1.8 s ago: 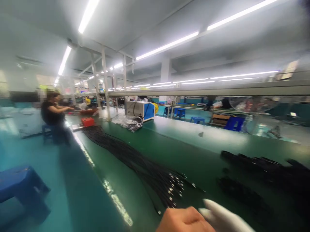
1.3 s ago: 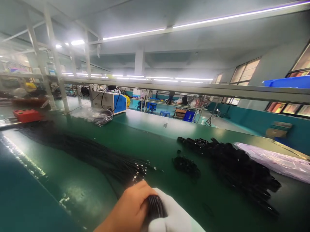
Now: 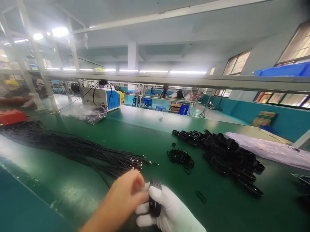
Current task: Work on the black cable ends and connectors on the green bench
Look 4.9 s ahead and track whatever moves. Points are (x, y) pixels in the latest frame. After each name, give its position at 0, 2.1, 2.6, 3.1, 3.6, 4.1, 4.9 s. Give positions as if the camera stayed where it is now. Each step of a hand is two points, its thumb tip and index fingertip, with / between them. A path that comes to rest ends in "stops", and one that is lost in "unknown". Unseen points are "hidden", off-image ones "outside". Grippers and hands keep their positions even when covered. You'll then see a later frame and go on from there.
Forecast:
coiled black cable: (155, 198) hidden hidden (155, 198) (171, 196) (166, 192) (154, 188)

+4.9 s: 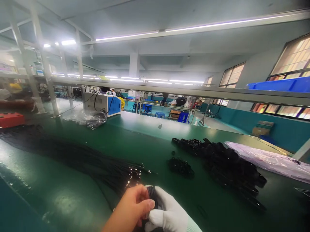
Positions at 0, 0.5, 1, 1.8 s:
left hand: (154, 203)/(150, 203) (140, 198)/(148, 191) (140, 189)/(152, 189) (146, 196)/(151, 183)
right hand: (149, 217)/(142, 197) (150, 221)/(143, 201) (151, 213)/(140, 195) (151, 202)/(144, 191)

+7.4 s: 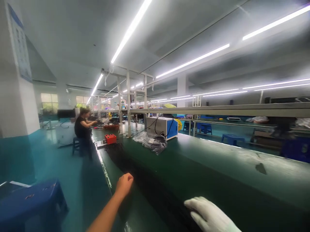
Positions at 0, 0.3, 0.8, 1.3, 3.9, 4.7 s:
bundle of long black cables: (148, 187) (148, 187) (133, 168) (151, 185) (128, 177) (133, 177)
left hand: (135, 179)/(133, 178) (125, 167)/(123, 165) (131, 166)/(130, 161) (143, 182)/(143, 173) (119, 146)/(117, 146) (125, 139)/(125, 137)
right hand: (192, 211)/(183, 207) (145, 173)/(141, 171) (135, 170)/(139, 165) (165, 196)/(165, 186) (139, 150)/(139, 150) (143, 157)/(142, 156)

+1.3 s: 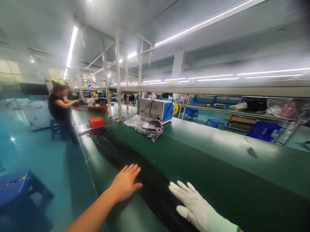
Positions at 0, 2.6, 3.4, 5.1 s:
bundle of long black cables: (150, 180) (121, 165) (126, 168) (156, 190)
left hand: (142, 180)/(141, 167) (107, 132)/(105, 132) (115, 124)/(115, 122) outside
right hand: (175, 204)/(170, 185) (134, 137)/(133, 137) (139, 148)/(139, 145) unknown

